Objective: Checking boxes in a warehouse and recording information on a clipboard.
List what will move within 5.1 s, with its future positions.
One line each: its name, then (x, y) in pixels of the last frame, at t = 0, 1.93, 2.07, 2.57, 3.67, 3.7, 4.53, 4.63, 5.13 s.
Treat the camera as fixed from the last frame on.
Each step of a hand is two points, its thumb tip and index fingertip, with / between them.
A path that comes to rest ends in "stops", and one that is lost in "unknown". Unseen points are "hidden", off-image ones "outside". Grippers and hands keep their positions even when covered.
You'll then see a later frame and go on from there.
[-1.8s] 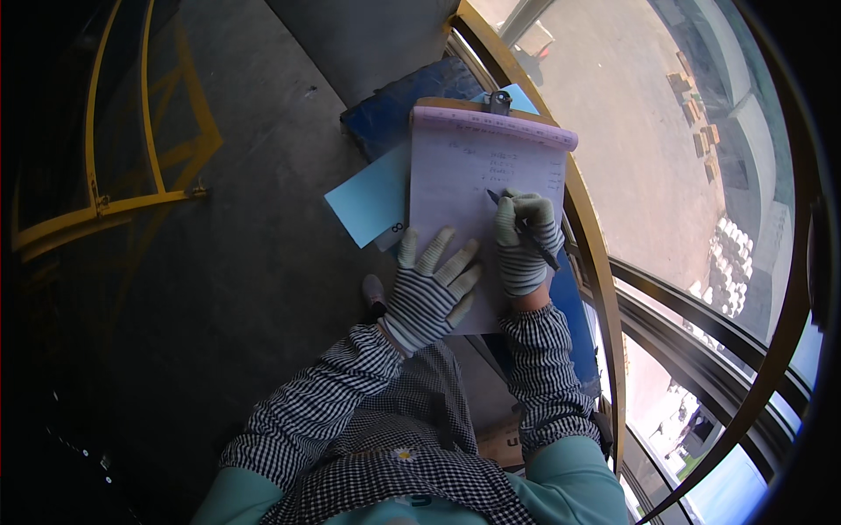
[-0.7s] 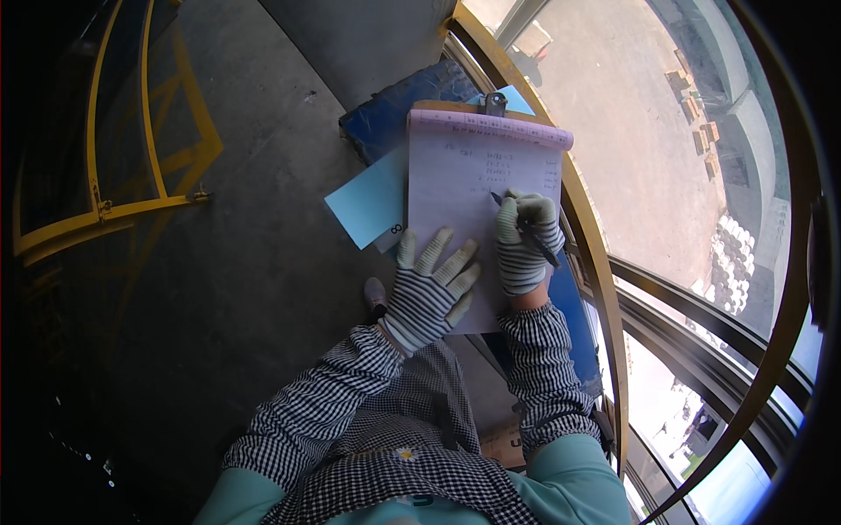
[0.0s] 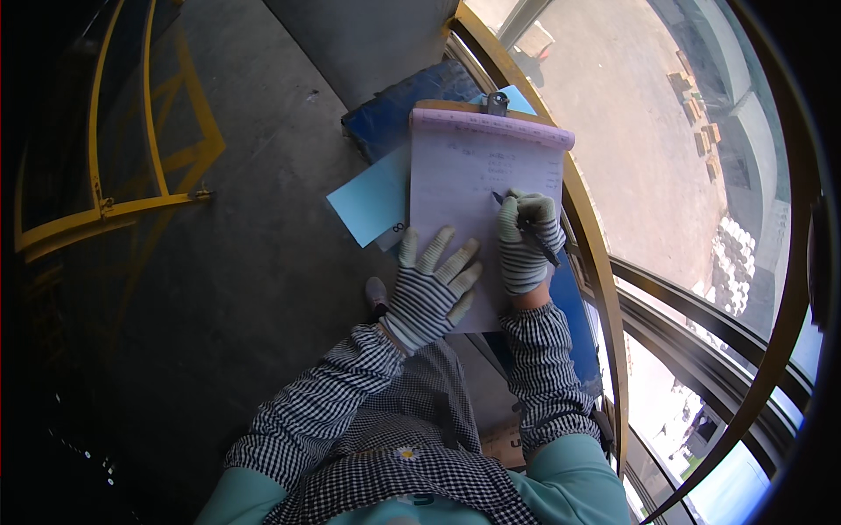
black pen: (527, 228) (541, 229) (542, 228) (540, 227) (554, 263) (550, 268) (545, 270) (546, 269) (545, 257)
right hand: (511, 197)/(519, 208) (526, 194)/(531, 211) (529, 195)/(534, 211) (527, 192)/(532, 209) (535, 235)/(534, 244) (531, 239)/(530, 249) (525, 246)/(524, 249) (523, 245)/(524, 248) (525, 233)/(533, 252)

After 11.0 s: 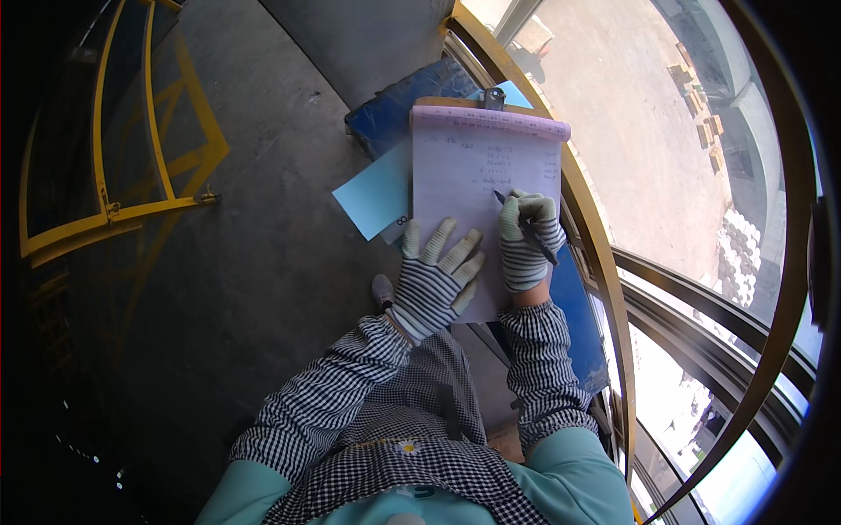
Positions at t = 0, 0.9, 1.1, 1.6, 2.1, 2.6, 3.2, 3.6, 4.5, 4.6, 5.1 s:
clipboard with pink paper: (486, 206) (486, 206) (486, 206) (486, 206) (486, 206) (486, 206) (486, 206) (486, 206) (491, 219) (497, 215) (307, 393)
left hand: (472, 279)/(477, 256) (472, 280)/(478, 257) (471, 278)/(477, 257) (471, 278)/(475, 258) (472, 279)/(476, 258) (469, 279)/(474, 259) (471, 278)/(477, 257) (472, 277)/(479, 254) (430, 269)/(421, 264) (440, 269)/(432, 260) (298, 431)/(307, 387)
right hand: (510, 197)/(520, 207) (519, 198)/(526, 210) (522, 199)/(528, 211) (519, 196)/(527, 208) (524, 197)/(530, 209) (525, 195)/(530, 207) (527, 195)/(531, 210) (507, 207)/(516, 219) (549, 191)/(561, 176) (560, 191)/(572, 175) (376, 409)/(412, 330)

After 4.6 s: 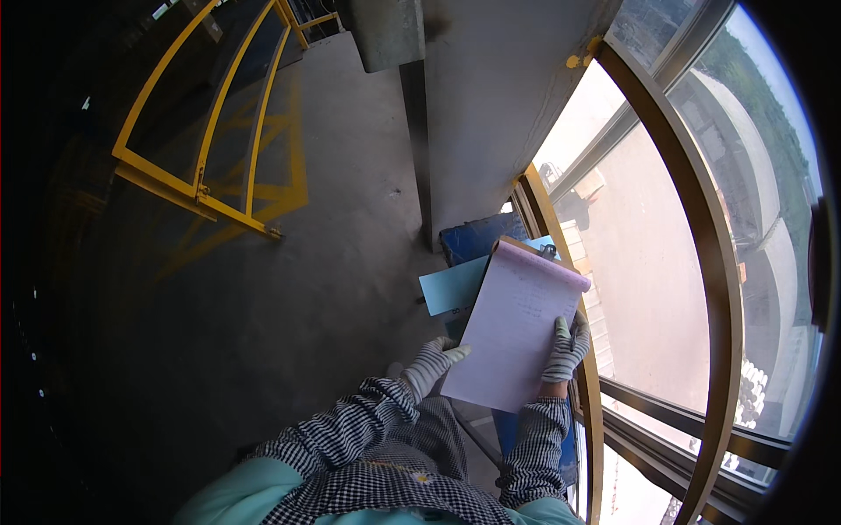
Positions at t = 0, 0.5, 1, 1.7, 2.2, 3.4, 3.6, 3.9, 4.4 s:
clipboard with pink paper: (514, 324) (382, 377) (140, 370) (97, 289) (120, 184) (240, 36) (253, 33) stops
yellow metal swing gate: (221, 94) (221, 94) (221, 94) (218, 78) (224, 58) hidden hidden outside outside
left hand: (469, 347)/(462, 345) (345, 413)/(361, 389) (149, 396)/(154, 385) (92, 310)/(97, 305) (111, 197)/(117, 197) (232, 39)/(236, 44) (245, 35)/(249, 40) stops
right hand: (559, 317)/(571, 308) (441, 378)/(471, 341) (129, 343)/(129, 319) (151, 203)/(152, 199) (159, 156)/(155, 149) unknown

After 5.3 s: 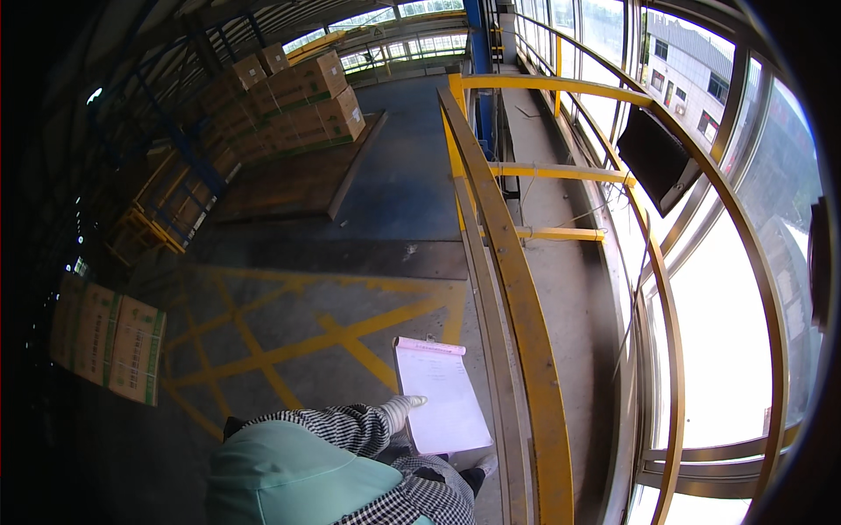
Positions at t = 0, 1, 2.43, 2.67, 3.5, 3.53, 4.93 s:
clipboard with pink paper: (442, 395) (436, 409) (378, 510) (320, 503) (313, 508) stops
yellow metal swing gate: (501, 295) (503, 300) (477, 395) stops
left hand: (427, 398)/(427, 399) (421, 412)/(422, 412) (346, 519)/(358, 513) (296, 507)/(307, 499) (292, 522)/(303, 509) (292, 522)/(303, 509) (288, 521)/(298, 513)

